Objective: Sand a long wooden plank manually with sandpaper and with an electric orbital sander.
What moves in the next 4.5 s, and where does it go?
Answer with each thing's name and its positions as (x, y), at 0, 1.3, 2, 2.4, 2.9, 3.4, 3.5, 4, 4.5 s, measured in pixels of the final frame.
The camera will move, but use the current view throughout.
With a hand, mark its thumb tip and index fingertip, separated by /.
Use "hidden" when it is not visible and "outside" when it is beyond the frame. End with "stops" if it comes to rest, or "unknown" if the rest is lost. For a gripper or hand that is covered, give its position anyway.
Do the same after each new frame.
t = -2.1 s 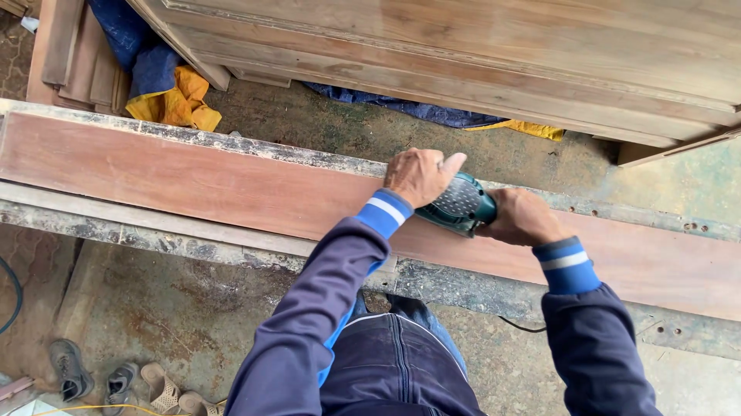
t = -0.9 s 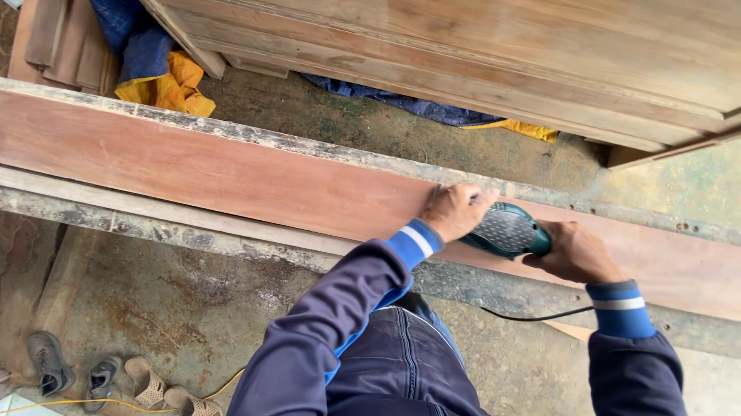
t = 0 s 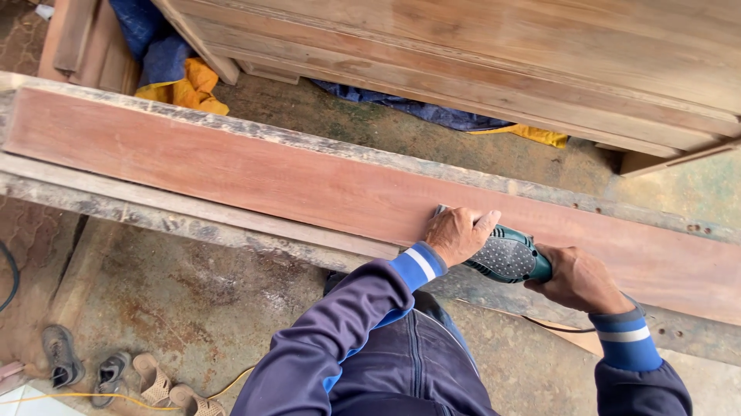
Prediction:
teal electric orbital sander: (502, 254) (362, 223) (287, 202) (241, 181) (195, 167) (136, 156) (128, 153) (194, 159) (491, 193)
left hand: (497, 215)/(480, 232) (344, 179)/(341, 199) (258, 156)/(262, 178) (205, 130)/(211, 154) (157, 119)/(171, 141) (98, 107)/(120, 129) (88, 105)/(112, 127) (170, 115)/(179, 138) (474, 152)/(468, 161)
right hand: (529, 285)/(531, 259) (387, 248)/(395, 226) (312, 225)/(321, 203) (272, 203)/(278, 184) (222, 191)/(230, 168) (168, 177)/(180, 162) (166, 174)/(176, 162) (231, 183)/(240, 171) (510, 228)/(515, 195)

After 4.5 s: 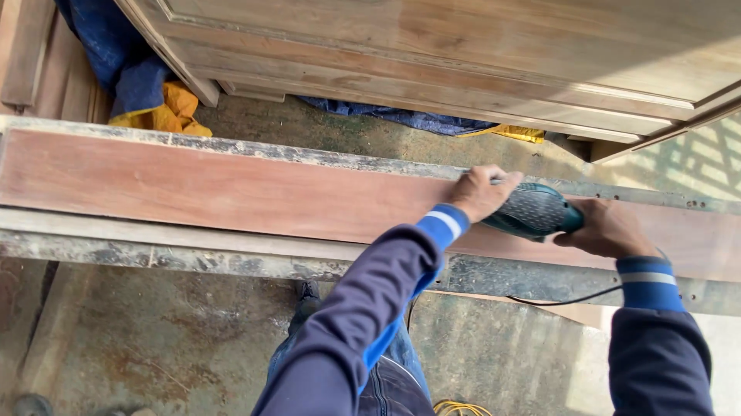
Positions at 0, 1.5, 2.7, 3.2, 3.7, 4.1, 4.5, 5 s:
teal electric orbital sander: (533, 211) (425, 196) (225, 162) (134, 141) (193, 151) (351, 200) (424, 222) (380, 224)
left hand: (518, 176)/(505, 183) (397, 153)/(391, 169) (167, 118)/(188, 140) (71, 103)/(98, 114) (137, 105)/(159, 124) (310, 153)/(320, 164) (390, 177)/(391, 185) (338, 180)/(346, 193)
right hand: (555, 243)/(553, 211) (454, 219)/(457, 200) (256, 183)/(265, 160) (169, 166)/(180, 145) (220, 177)/(234, 161) (382, 227)/(395, 211) (451, 251)/(463, 238) (409, 250)/(421, 235)

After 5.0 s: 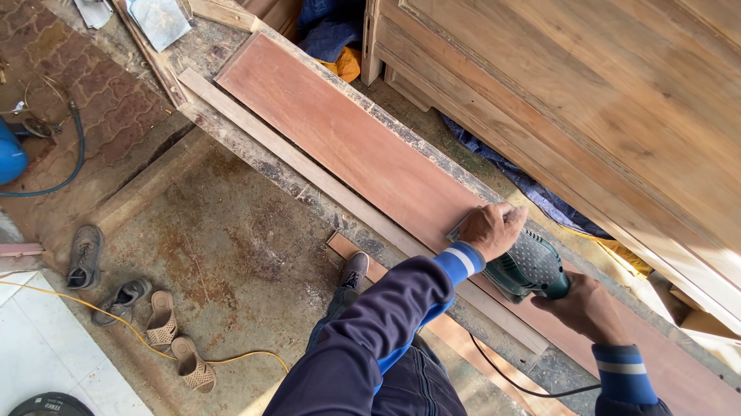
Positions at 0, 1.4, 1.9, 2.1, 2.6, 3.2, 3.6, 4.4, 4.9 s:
teal electric orbital sander: (526, 263) (365, 137) (336, 132) (324, 128) (252, 92) (217, 77) (297, 85) (273, 33) (251, 21)
left hand: (523, 207)/(511, 220) (349, 83)/(345, 85) (313, 79)/(313, 80) (296, 77)/(297, 79) (230, 35)/(238, 55) (192, 16)/(203, 40) (279, 16)/(286, 42) outside outside
right hand: (535, 301)/(550, 293) (376, 169)/(393, 161) (350, 163)/(368, 153) (340, 161)/(357, 149) (267, 121)/(285, 109) (230, 106)/(250, 95) (307, 118)/(326, 114) (285, 64)/(307, 60) (266, 55)/(290, 49)

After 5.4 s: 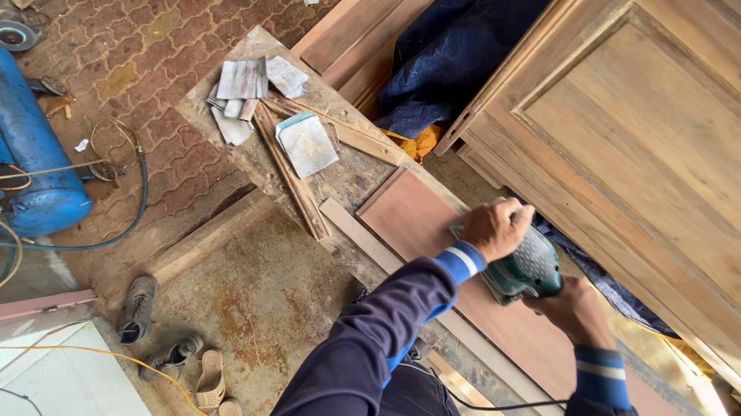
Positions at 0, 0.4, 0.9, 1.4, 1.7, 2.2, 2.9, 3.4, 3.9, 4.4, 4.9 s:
teal electric orbital sander: (523, 265) (609, 349) (638, 385) (542, 294) (471, 236) (418, 182) (516, 310) (588, 361) (503, 296) (389, 224) (394, 235)
left hand: (530, 207)/(517, 216) (640, 299)/(621, 297) (678, 344)/(661, 338) (558, 243)/(544, 246) (478, 179)/(468, 186) (416, 129)/(414, 138) (534, 298)/(539, 291) outside (568, 364)/(564, 329) (439, 250)/(436, 226) (444, 264)/(440, 240)
right hand: (525, 299)/(538, 299) (601, 384)/(617, 384) outside (545, 329)/(559, 324) (478, 266)/(487, 260) (427, 218)/(443, 211) (505, 336)/(526, 341) outside/(606, 415) (527, 354)/(541, 353) (422, 262)/(433, 268) (422, 280)/(438, 285)

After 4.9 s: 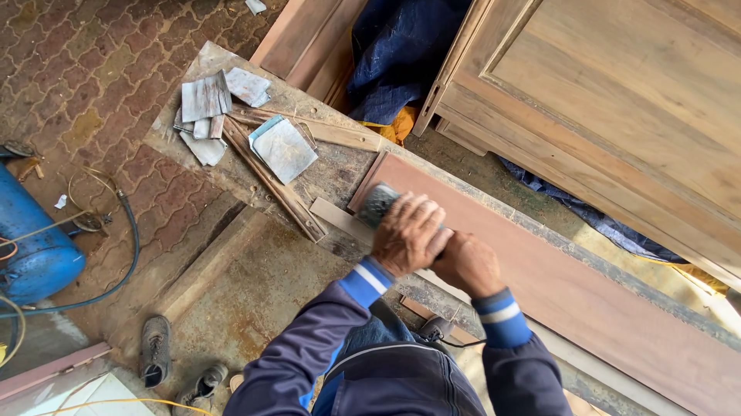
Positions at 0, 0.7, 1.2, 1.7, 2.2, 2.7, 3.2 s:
teal electric orbital sander: (394, 215) (570, 271) (505, 219) (414, 171) (450, 193) (518, 240) (569, 278)
left hand: (449, 231)/(440, 209) (653, 333)/(641, 299) (584, 255)/(566, 233) (479, 181)/(469, 167) (492, 202)/(487, 179) (575, 255)/(568, 236) (646, 299)/(627, 279)
right hand: (431, 254)/(448, 255) (589, 331)/(598, 331) (538, 273)/(550, 268) (451, 211)/(466, 211) (462, 223)/(472, 224) (534, 271)/(539, 269) (590, 315)/(607, 313)

